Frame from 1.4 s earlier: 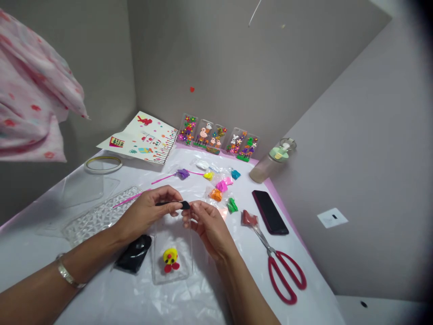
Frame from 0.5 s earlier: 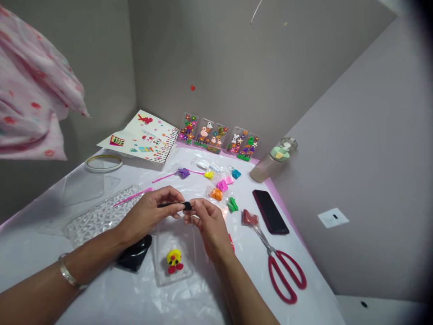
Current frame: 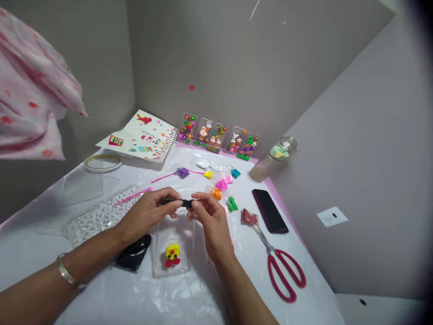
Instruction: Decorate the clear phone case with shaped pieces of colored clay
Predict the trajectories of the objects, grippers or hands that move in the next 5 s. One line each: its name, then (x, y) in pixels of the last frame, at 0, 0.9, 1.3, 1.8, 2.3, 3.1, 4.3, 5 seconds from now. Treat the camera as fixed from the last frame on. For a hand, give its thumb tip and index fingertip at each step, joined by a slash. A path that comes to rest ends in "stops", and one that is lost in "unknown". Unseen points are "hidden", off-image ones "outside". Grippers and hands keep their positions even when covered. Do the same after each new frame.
left hand: (186, 203)/(182, 206) (186, 205)/(184, 201) (187, 202)/(186, 207) (185, 198)/(186, 204) (183, 194)/(186, 205) (181, 193)/(179, 206) (188, 204)/(185, 211) (187, 202)/(186, 209)
right hand: (194, 199)/(192, 198) (188, 204)/(190, 202) (189, 203)/(190, 206) (192, 201)/(191, 204) (193, 200)/(192, 203) (196, 199)/(195, 202) (188, 204)/(187, 207) (191, 202)/(188, 204)

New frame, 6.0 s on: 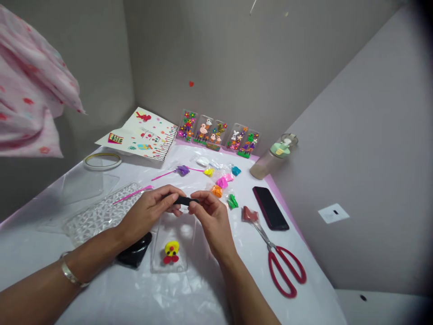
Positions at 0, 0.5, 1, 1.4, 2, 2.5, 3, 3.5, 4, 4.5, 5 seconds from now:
clear phone case with yellow clay face: (173, 240) (172, 242) (173, 243) (171, 239) (175, 241) (177, 239) (175, 242) (174, 243) (176, 235) (178, 233) (179, 232)
left hand: (182, 194)/(185, 199) (185, 199)/(186, 201) (186, 201)/(187, 202) (184, 196)/(184, 198) (185, 198)/(185, 200) (186, 201)/(185, 194) (187, 203)/(186, 192) (187, 203)/(186, 192) (181, 189)/(182, 187) (180, 189)/(181, 185) (180, 189)/(180, 183)
right hand: (191, 201)/(191, 197) (191, 200)/(191, 199) (188, 202)/(190, 200) (197, 195)/(195, 195) (196, 195)/(195, 195) (189, 201)/(193, 194) (187, 203)/(191, 196) (186, 204)/(190, 198) (193, 198)/(197, 194) (196, 197)/(198, 193) (198, 196)/(201, 192)

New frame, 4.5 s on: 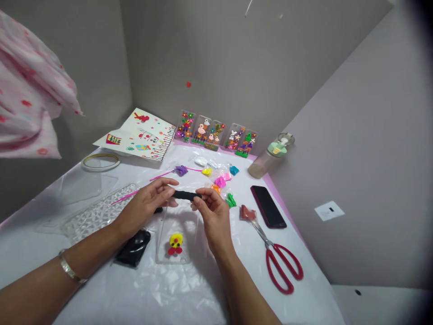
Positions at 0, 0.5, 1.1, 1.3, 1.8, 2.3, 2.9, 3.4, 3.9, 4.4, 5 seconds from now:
clear phone case with yellow clay face: (176, 232) (177, 230) (175, 231) (172, 237) (171, 238) (174, 228) (164, 237) (183, 186) (169, 197) (184, 207) (184, 207)
black clay strip: (185, 195) (187, 194) (187, 195) (180, 198) (180, 198) (185, 193) (195, 217) (204, 197) (166, 226) (183, 232) (181, 229)
small black clay lump: (158, 209) (158, 209) (158, 209) (158, 209) (158, 209) (158, 209) (158, 209) (158, 209) (158, 209) (158, 209) (154, 199)
left hand: (178, 188)/(179, 185) (178, 188)/(178, 183) (181, 192)/(180, 183) (183, 198)/(181, 185) (184, 200)/(183, 187) (179, 191)/(180, 184) (176, 196)/(182, 194) (151, 182)/(167, 170) (155, 171)/(158, 166) (185, 183)/(181, 182) (156, 202)/(156, 200)
right hand: (194, 197)/(196, 192) (196, 195)/(198, 191) (193, 196)/(197, 192) (188, 199)/(191, 196) (184, 204)/(188, 195) (197, 192)/(195, 192) (191, 201)/(191, 203) (210, 188)/(210, 188) (183, 217)/(184, 223) (206, 228)/(205, 243) (198, 251)/(192, 252)

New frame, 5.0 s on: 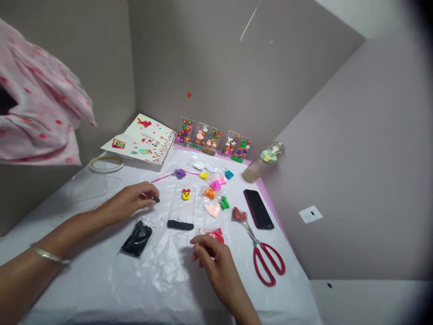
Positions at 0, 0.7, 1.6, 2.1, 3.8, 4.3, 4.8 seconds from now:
plastic bag of black clay: (137, 238) (133, 240) (160, 269) (161, 264) (158, 270) (159, 277) (166, 265)
small black clay lump: (156, 200) (132, 192) hidden hidden hidden hidden hidden
left hand: (158, 202)/(157, 200) (141, 183)/(140, 198) (167, 275)/(154, 286) (157, 270)/(142, 283) (146, 271)/(160, 278) (146, 263)/(153, 272) (154, 255)/(148, 262)
right hand: (193, 245)/(187, 246) (154, 227)/(149, 229) (164, 262)/(167, 278) (156, 265)/(158, 287) (160, 256)/(160, 281) (156, 273)/(163, 255) (159, 268)/(164, 263)

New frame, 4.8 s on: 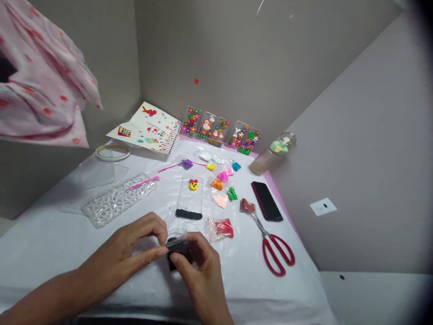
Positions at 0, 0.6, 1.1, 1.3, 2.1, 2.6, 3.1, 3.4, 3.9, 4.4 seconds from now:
plastic bag of black clay: (178, 253) (176, 260) (175, 259) (173, 262) (172, 261) (173, 264) (177, 266) (189, 268) (246, 226) (246, 226)
pink flat-bladed sculpting tool: (142, 183) (142, 183) (142, 183) (142, 183) (142, 183) (142, 183) (142, 183) (142, 183) (142, 183) (158, 171)
left hand: (165, 242)/(160, 249) (171, 242)/(172, 253) (169, 244)/(174, 253) (169, 244)/(174, 254) (170, 240)/(165, 250) (172, 246)/(173, 254) (183, 247)/(177, 258) (198, 244)/(191, 256) (194, 236)/(190, 243) (159, 170)/(155, 176)
right hand: (171, 256)/(176, 251) (177, 247)/(177, 248) (182, 247)/(176, 258) (183, 247)/(177, 259) (185, 247)/(182, 253) (184, 250)/(179, 262) (192, 251)/(187, 265) (209, 251)/(203, 261) (264, 227)/(263, 227) (207, 198)/(200, 199)

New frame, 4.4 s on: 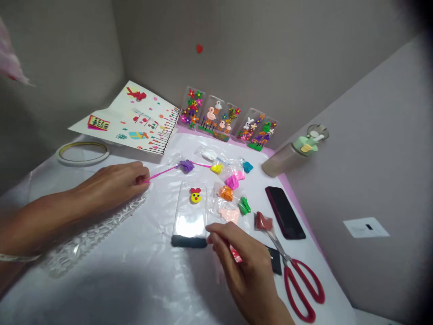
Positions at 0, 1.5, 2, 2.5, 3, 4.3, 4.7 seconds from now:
clear phone case with yellow clay face: (191, 214) hidden (202, 213) (192, 251) (189, 242) stops
black clay strip: (189, 242) hidden (223, 216) (192, 207) (192, 202) stops
pink flat-bladed sculpting tool: (143, 182) (264, 213) (297, 224) (248, 218) (209, 202) (200, 217) (198, 217)
right hand: (216, 234)/(204, 235) (264, 206)/(249, 216) (293, 214)/(271, 216) (236, 215)/(235, 220) (197, 203)/(196, 206) (193, 221)/(184, 215) (193, 222)/(183, 215)

